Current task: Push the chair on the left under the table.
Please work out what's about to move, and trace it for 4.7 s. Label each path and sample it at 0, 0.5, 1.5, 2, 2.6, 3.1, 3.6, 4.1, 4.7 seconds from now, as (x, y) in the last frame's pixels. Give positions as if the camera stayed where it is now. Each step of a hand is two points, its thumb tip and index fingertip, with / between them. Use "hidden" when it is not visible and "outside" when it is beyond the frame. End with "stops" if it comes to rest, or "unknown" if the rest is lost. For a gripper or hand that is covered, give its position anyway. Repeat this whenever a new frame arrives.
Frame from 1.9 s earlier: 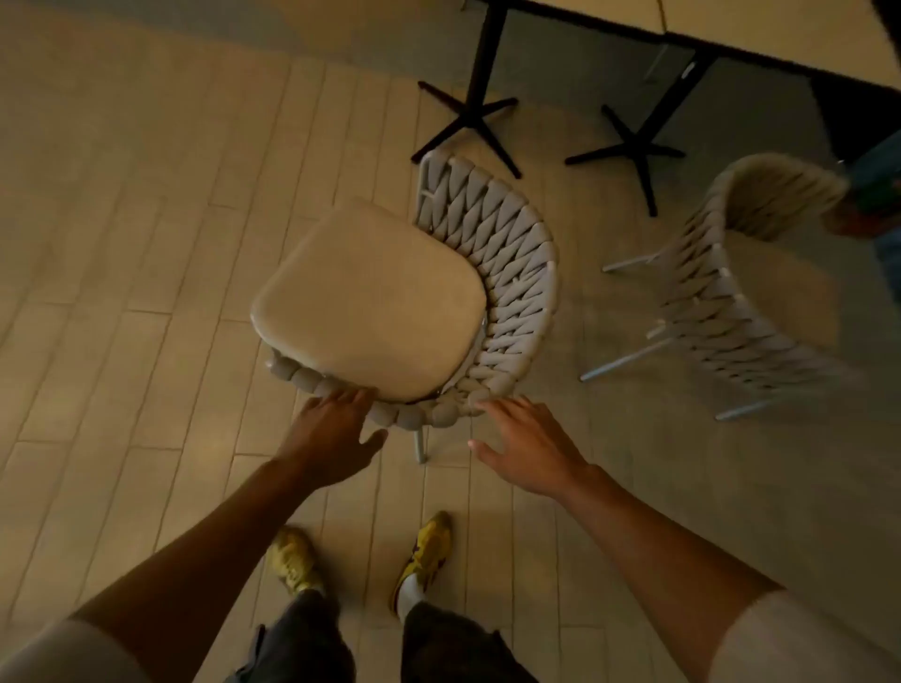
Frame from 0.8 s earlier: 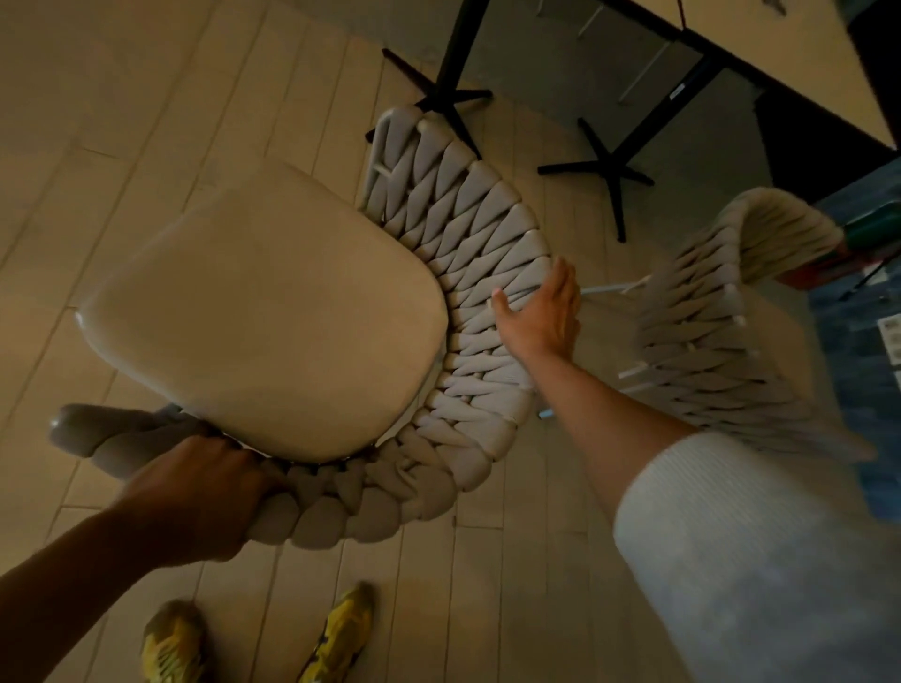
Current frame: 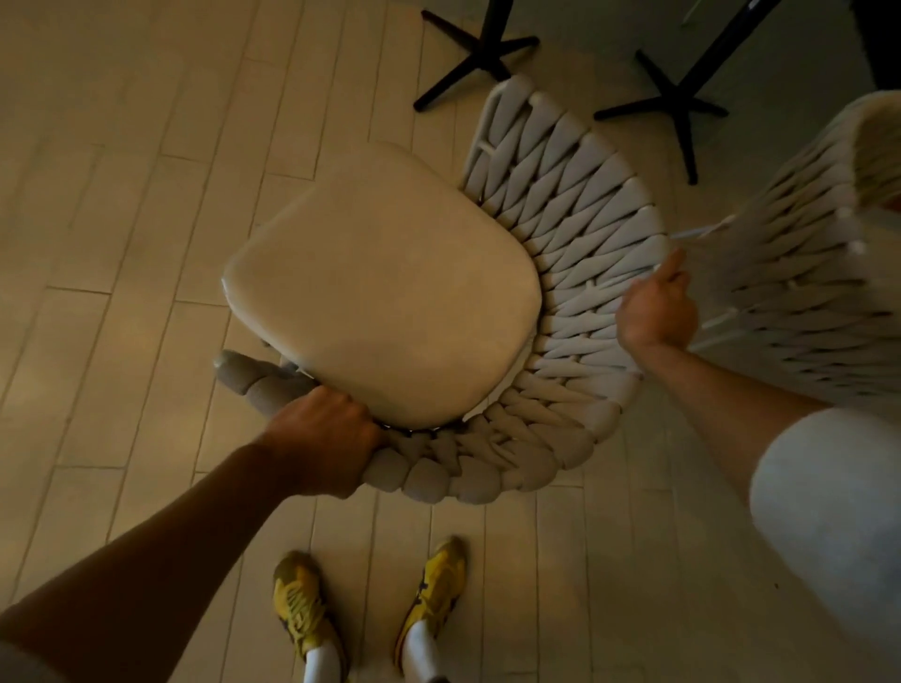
beige woven-back chair: (436, 303) (483, 350) (495, 374) (499, 378) (496, 358) (499, 358) (507, 358) (565, 365) (578, 371)
left hand: (361, 466)/(376, 452) (320, 435)/(362, 428) (366, 430)/(361, 401) (343, 413)/(326, 440) (321, 323)/(298, 344) (323, 328)/(294, 338) (330, 343)/(300, 344) (399, 389)/(368, 369) (444, 382)/(380, 324)
right hand: (646, 283)/(689, 251) (666, 416)/(737, 401) (703, 415)/(767, 398) (708, 367)/(738, 372) (690, 418)/(721, 422) (689, 426)/(720, 428) (694, 424)/(726, 423) (738, 401)/(766, 399) (747, 395)/(778, 389)

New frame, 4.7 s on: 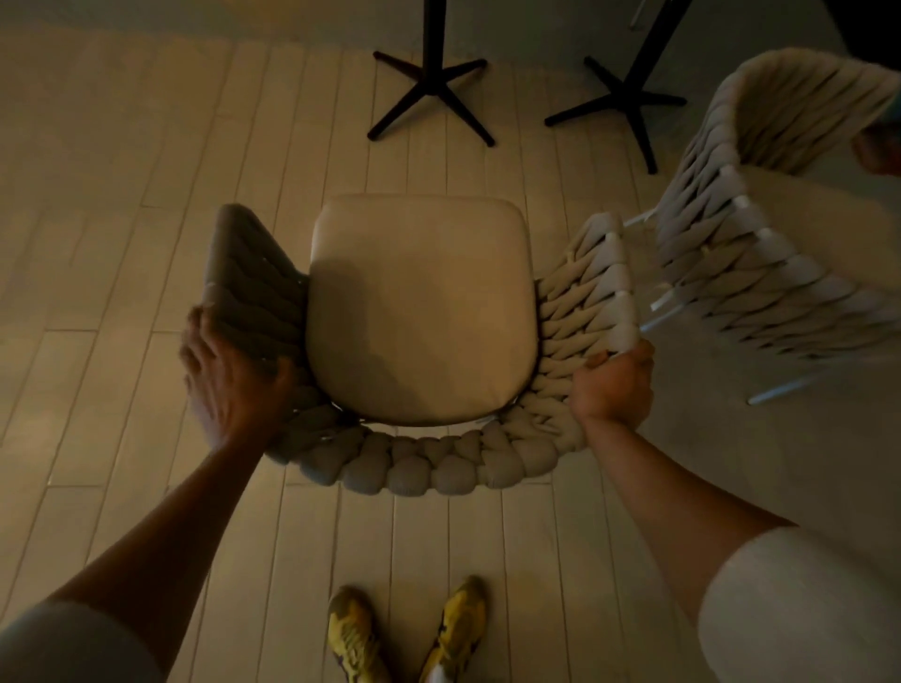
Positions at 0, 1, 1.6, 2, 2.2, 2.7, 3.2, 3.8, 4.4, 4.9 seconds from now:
beige woven-back chair: (422, 342) (422, 343) (426, 311) (426, 290) (426, 280) (424, 250) (424, 213) (421, 177) (423, 143) (426, 113)
left hand: (290, 361)/(214, 310) (402, 495)/(390, 452) (389, 431)/(387, 402) (392, 395)/(388, 369) (392, 378)/(389, 354) (391, 331)/(388, 311) (388, 272)/(385, 258) (386, 218)/(384, 212) (391, 171)/(392, 164) (400, 124)/(401, 121)
right hand: (607, 354)/(642, 347) (456, 496)/(491, 453) (455, 430)/(493, 402) (455, 392)/(492, 369) (454, 371)/(495, 355) (451, 325)/(488, 315) (443, 261)/(480, 259) (437, 206)/(470, 207) (440, 156)/(477, 165) (447, 109)/(478, 123)

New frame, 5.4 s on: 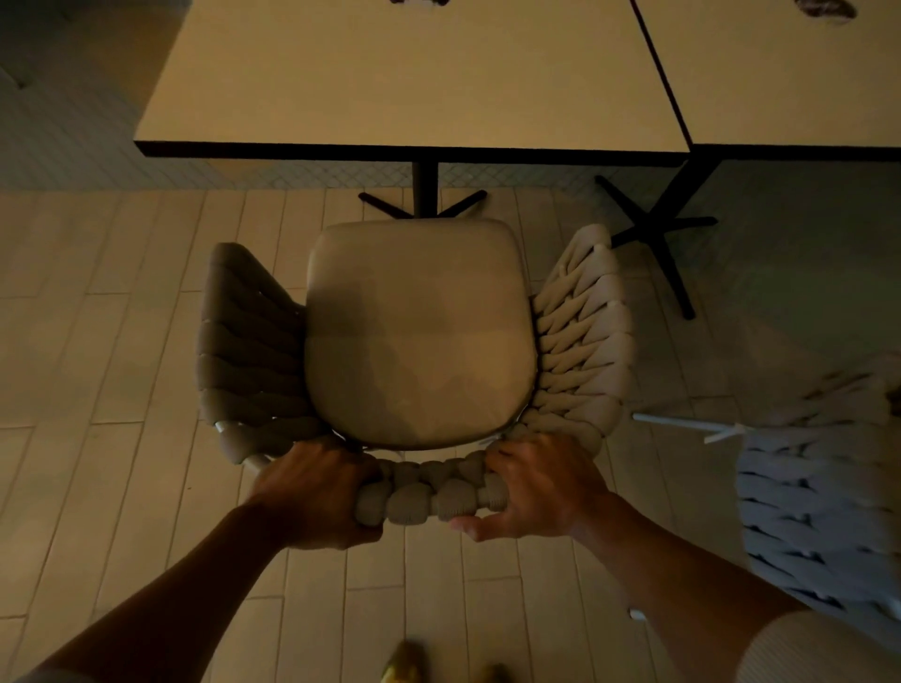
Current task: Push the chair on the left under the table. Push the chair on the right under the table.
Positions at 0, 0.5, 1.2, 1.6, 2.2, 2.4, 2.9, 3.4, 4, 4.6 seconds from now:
beige woven-back chair: (418, 366) (416, 360) (421, 321) stops
beige woven-back chair: (838, 507) (838, 507) (838, 507) (838, 507) (838, 507) (838, 507) (838, 507) (838, 507) (881, 532) (875, 540)
left hand: (384, 518)/(386, 477) (381, 515)/(382, 475) (376, 651)/(383, 580) outside outside outside outside outside outside/(900, 331) outside
right hand: (456, 517)/(502, 476) (454, 513)/(498, 471) (608, 680)/(611, 608) outside outside outside outside outside outside outside

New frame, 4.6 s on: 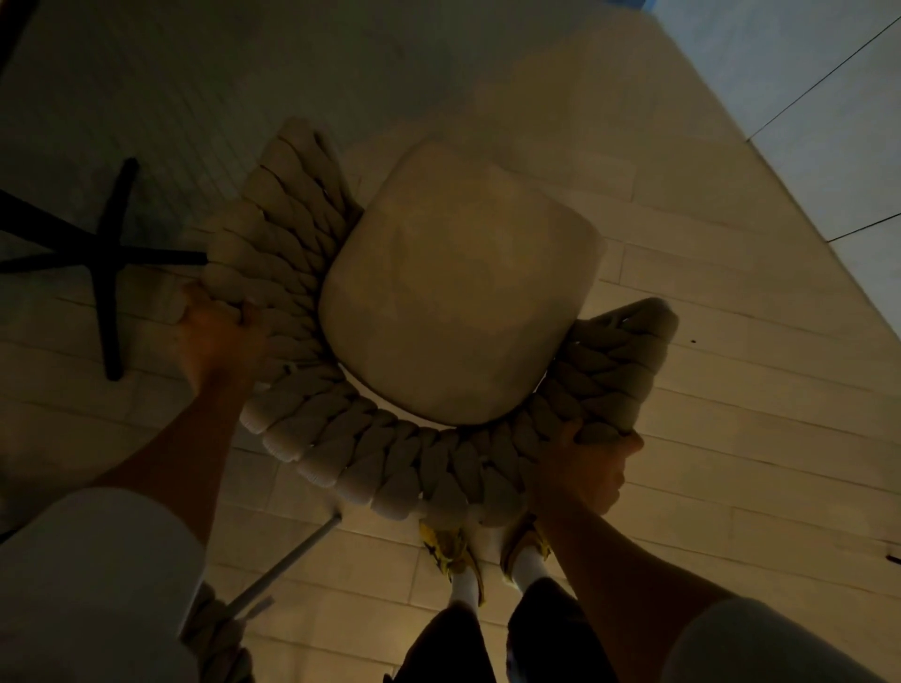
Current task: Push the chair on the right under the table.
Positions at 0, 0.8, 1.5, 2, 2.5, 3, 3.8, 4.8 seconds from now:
beige woven-back chair: (443, 317) (449, 332) (459, 347) (476, 359) (474, 363) (472, 359) (480, 351) (531, 336)
left hand: (247, 300)/(200, 291) (256, 347)/(215, 339) (289, 414)/(249, 417) (332, 444)/(288, 448) (307, 371)/(262, 380) (307, 327)/(260, 336) (323, 413)/(287, 426) (445, 462)/(412, 476)
right hand: (578, 418)/(613, 434) (598, 422)/(638, 428) (634, 396)/(676, 390) (662, 385)/(700, 373) (615, 482)/(649, 484) (611, 481)/(637, 493) (665, 402)/(688, 413) (729, 319)/(748, 327)

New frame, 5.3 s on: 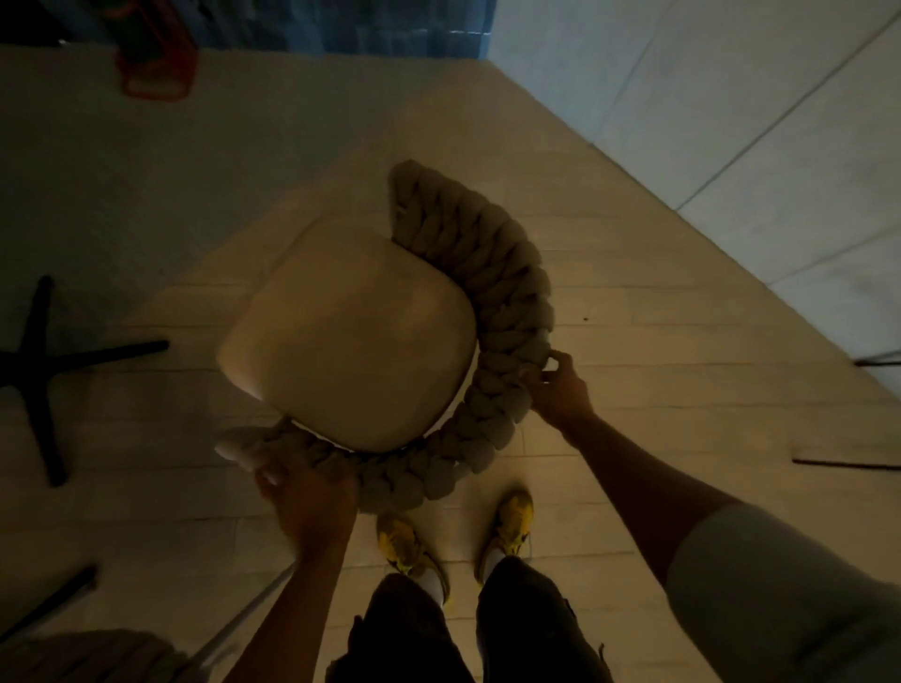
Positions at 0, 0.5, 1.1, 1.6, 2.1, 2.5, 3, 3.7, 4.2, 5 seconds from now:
beige woven-back chair: (387, 345) (396, 348) (423, 345) (429, 355) (417, 346) (421, 333) (409, 332) (415, 344) (412, 345) (425, 325)
left hand: (335, 455)/(298, 455) (500, 457)/(487, 440) (517, 470)/(462, 457) (521, 454)/(488, 441) (514, 440)/(476, 428) (513, 433)/(472, 420) (504, 444)/(470, 452) (536, 399)/(520, 423) (542, 373)/(519, 403) (557, 339)/(499, 365)
right hand: (520, 373)/(545, 363) (562, 443)/(550, 441) (689, 432)/(677, 434) (640, 377)/(617, 355) (602, 371)/(566, 346) (568, 343)/(532, 314) (550, 343)/(531, 325) (547, 279)/(521, 278) (540, 260)/(510, 264) (553, 270)/(505, 270)

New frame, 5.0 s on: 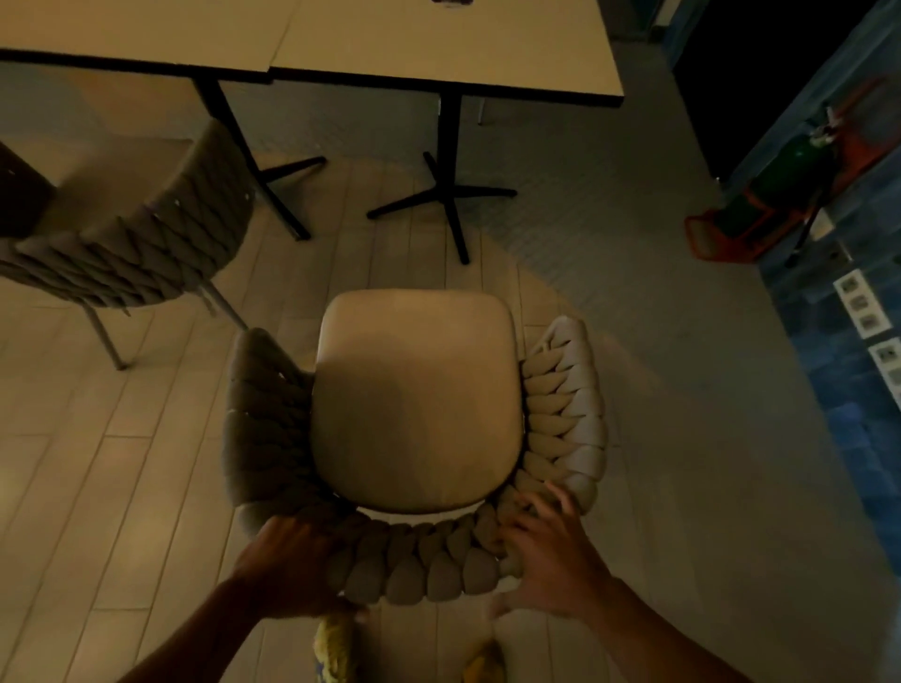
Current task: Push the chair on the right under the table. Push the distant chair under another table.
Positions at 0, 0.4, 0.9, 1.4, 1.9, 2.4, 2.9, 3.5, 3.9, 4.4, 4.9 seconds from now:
beige woven-back chair: (417, 434) (411, 442) (402, 419) (407, 355) (419, 276) (420, 231) (415, 190) (413, 148) (419, 148) stops
left hand: (376, 609)/(369, 530) (360, 627)/(351, 545) (354, 574)/(353, 511) (367, 477)/(358, 440) (385, 364)/(370, 355) (389, 308)/(370, 309) (389, 257)/(369, 264) (390, 207)/(366, 212) (397, 197)/(372, 211) (387, 219)/(377, 192) (325, 236)/(307, 256)
right hand: (485, 618)/(499, 551) (468, 606)/(503, 545) (459, 573)/(504, 525) (457, 483)/(494, 444) (459, 384)/(494, 362) (459, 327)/(490, 313) (455, 279)/(486, 267) (453, 226)/(481, 220) (455, 219)/(483, 214) (466, 228)/(478, 203) (447, 216)/(475, 220)

